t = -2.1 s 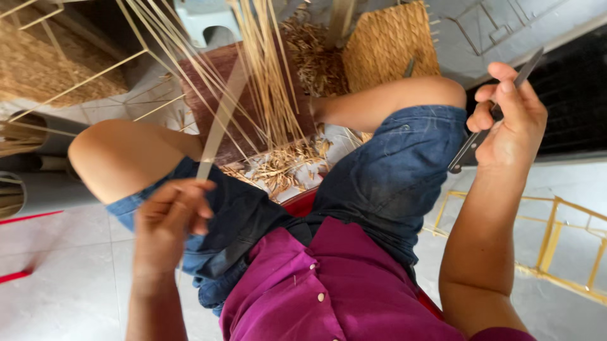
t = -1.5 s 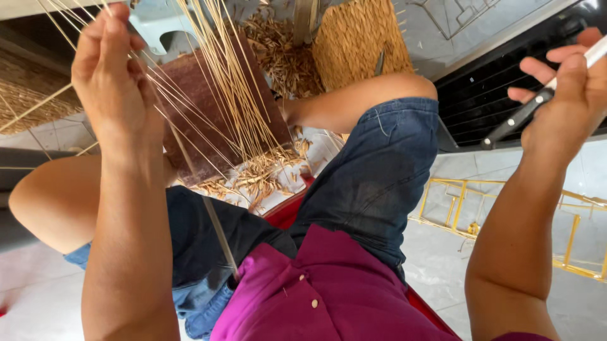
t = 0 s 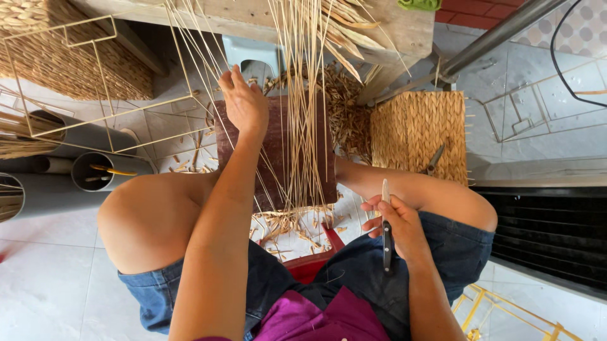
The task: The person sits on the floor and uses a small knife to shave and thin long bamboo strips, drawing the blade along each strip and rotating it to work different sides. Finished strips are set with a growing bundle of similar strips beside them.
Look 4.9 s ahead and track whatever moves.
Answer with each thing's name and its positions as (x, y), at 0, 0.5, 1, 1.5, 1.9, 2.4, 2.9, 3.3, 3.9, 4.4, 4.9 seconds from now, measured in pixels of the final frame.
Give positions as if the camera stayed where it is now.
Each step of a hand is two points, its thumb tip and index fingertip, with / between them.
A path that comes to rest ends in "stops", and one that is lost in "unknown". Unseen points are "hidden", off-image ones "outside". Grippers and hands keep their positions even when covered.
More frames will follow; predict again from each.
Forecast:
small black-handled knife: (386, 224) (386, 224) (384, 221) (381, 214) (383, 209) (385, 265) (366, 284) (388, 285) (466, 257) (359, 291) (391, 269)
long thin bamboo strip: hidden hidden (251, 100) (257, 77) (326, 79) (464, 177) (447, 222) (376, 255) (276, 253) (326, 263) (312, 267)
left hand: (252, 80)/(229, 55) (255, 64)/(251, 54) (253, 75)/(254, 71) (257, 39)/(259, 31) (314, 74)/(326, 72) (281, 265)/(292, 257) (255, 298)/(260, 272) (280, 302)/(287, 287) (173, 307)/(185, 290) (268, 293)/(273, 279) (284, 290)/(290, 281)
right hand: (382, 204)/(372, 202) (382, 202)/(371, 201) (379, 200)/(369, 198) (377, 194)/(368, 192) (380, 187)/(369, 174) (386, 255)/(372, 202) (360, 272)/(341, 240) (387, 271)/(369, 237) (487, 239)/(487, 201) (349, 271)/(333, 243) (389, 248)/(371, 226)

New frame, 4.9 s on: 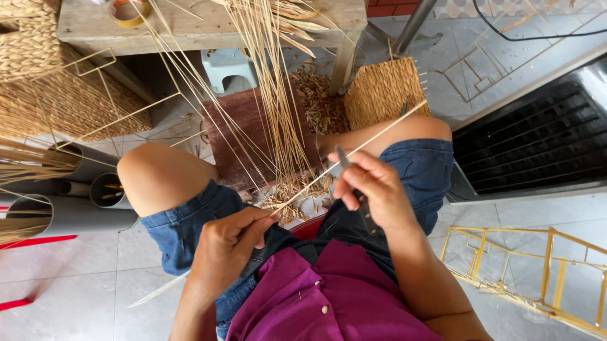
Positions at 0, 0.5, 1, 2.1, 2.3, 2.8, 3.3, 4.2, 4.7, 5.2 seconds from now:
small black-handled knife: (357, 190) (419, 160) (352, 189) (356, 182) (393, 168) (325, 217) (375, 174) (381, 174) (436, 156) (339, 199)
long thin bamboo strip: (289, 201) (256, 206) (275, 210) (280, 211) (273, 215) (280, 207) (274, 213) (262, 218) (258, 216) (275, 205)
left hand: (269, 223)/(274, 218) (242, 225)/(250, 220) (269, 219)/(273, 214) (263, 224)/(271, 218) (257, 230)/(264, 225) (270, 216)/(275, 210) (262, 225)/(268, 221) (251, 229)/(258, 224) (246, 230)/(252, 226) (267, 217)/(271, 210)
right hand: (349, 171)/(332, 160) (424, 135)/(415, 115) (345, 170)/(331, 159) (351, 165)/(336, 162) (395, 143)/(381, 137) (309, 201)/(293, 183) (372, 155)/(360, 143) (371, 161)/(376, 120) (441, 130)/(454, 103) (322, 196)/(309, 166)

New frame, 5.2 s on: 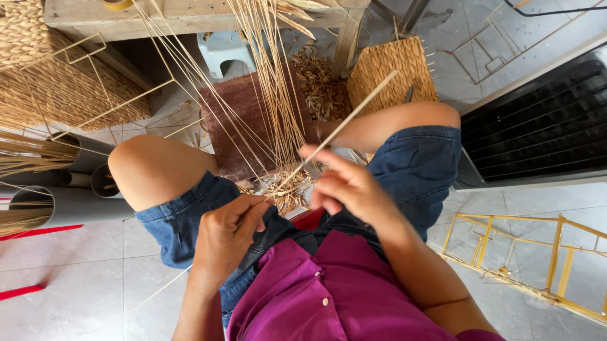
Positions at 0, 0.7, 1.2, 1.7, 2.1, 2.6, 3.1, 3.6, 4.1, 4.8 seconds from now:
small black-handled knife: (340, 188) (413, 146) (338, 183) (338, 175) (345, 184) (331, 190) (384, 149) (441, 141) (460, 140) (330, 191)
long thin bamboo strip: (273, 194) (259, 199) (163, 227) (283, 110) (273, 98) (358, 108) (335, 145) (335, 157) (234, 153) (338, 133)
left hand: (264, 207)/(269, 199) (243, 216)/(247, 211) (264, 196)/(263, 189) (312, 173)/(309, 160) (268, 161)/(275, 145) (262, 229)/(269, 218) (202, 250)/(211, 236) (190, 250)/(196, 238) (191, 242)/(195, 229) (264, 218)/(266, 206)
right hand: (322, 184)/(307, 153) (418, 116)/(413, 100) (321, 187)/(327, 181) (316, 176)/(313, 176) (336, 164)/(318, 146) (314, 176)/(298, 165) (376, 130)/(365, 116) (440, 112)/(437, 94) (468, 107)/(482, 79) (315, 179)/(299, 166)

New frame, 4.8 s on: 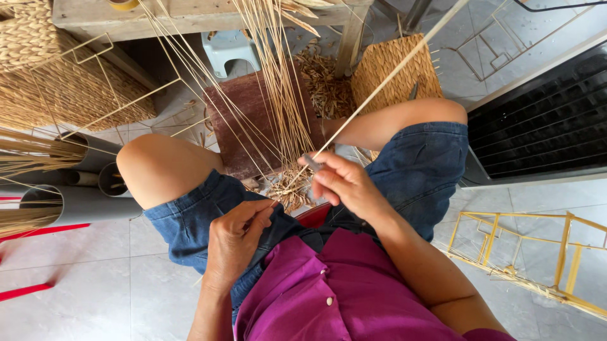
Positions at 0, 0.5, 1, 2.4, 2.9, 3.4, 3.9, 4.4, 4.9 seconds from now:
small black-handled knife: (334, 186) (390, 153) (431, 140) (392, 152) (383, 163) (324, 196) (379, 160) (389, 156) (333, 192)
long thin bamboo strip: (341, 128) (361, 130) (310, 148) (361, 133) (314, 123) (336, 126) (355, 132) (318, 143) (333, 133)
left hand: (268, 212)/(270, 200) (250, 225)/(253, 212) (240, 222)/(242, 213) (248, 217)/(250, 209) (257, 205)/(257, 199) (274, 205)/(276, 202) (255, 218)/(256, 214) (261, 211)/(262, 200) (268, 220)/(275, 214)
right hand: (318, 174)/(303, 160) (381, 131)/(372, 114) (436, 109)/(435, 86) (386, 129)/(376, 115) (373, 139)/(360, 120) (307, 184)/(290, 174) (369, 137)/(358, 122) (382, 132)/(371, 108) (313, 178)/(297, 170)

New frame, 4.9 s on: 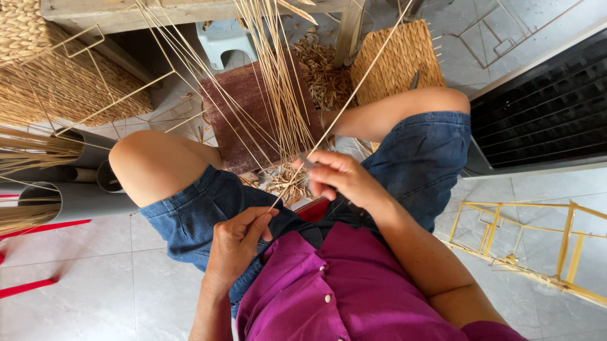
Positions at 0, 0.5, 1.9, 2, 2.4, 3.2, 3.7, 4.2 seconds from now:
small black-handled knife: (332, 187) (390, 142) (357, 160) (355, 167) (352, 169) (337, 182) (341, 173) (355, 152)
long thin bamboo strip: (332, 125) (366, 117) (260, 121) (240, 100) (257, 69) hidden hidden hidden
long thin bamboo strip: hidden hidden hidden hidden hidden (212, 104) (222, 89) (97, 115)
left hand: (267, 216)/(274, 210) (258, 224)/(266, 218) (244, 173)/(253, 170) (234, 148)/(242, 142) (263, 87)/(264, 83) (220, 106)/(218, 110) (214, 80)/(216, 70) (17, 30)/(38, 24)
right hand: (312, 172)/(295, 164) (383, 118)/(375, 101) (347, 137)/(336, 124) (343, 141)/(332, 131) (340, 147)/(330, 142) (325, 171)/(313, 167) (330, 161)/(318, 157) (350, 137)/(341, 128)

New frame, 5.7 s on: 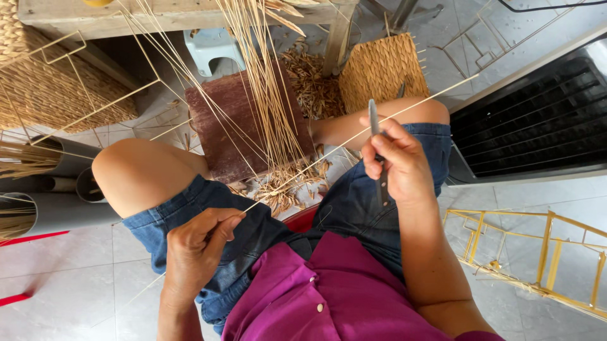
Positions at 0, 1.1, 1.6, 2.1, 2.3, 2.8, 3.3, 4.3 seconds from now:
small black-handled knife: (379, 153) (315, 200) (391, 144) (390, 149) (331, 197) (342, 171) (408, 141) (353, 171)
long thin bamboo strip: (346, 142) (302, 168) (284, 181) (271, 168) (295, 162) (298, 170) (284, 185) (348, 134)
left hand: (235, 221)/(238, 213) (267, 205)/(268, 198) (239, 219)/(240, 213) (239, 210)/(245, 207) (254, 211)/(260, 209) (245, 218)/(252, 216) (229, 225)/(236, 224) (255, 219)/(260, 216)
right hand: (378, 138)/(367, 120) (302, 191)/(283, 177) (391, 128)/(382, 107) (389, 131)/(380, 107) (313, 190)/(295, 164) (333, 160)/(319, 146) (408, 124)/(403, 104) (342, 158)/(328, 145)

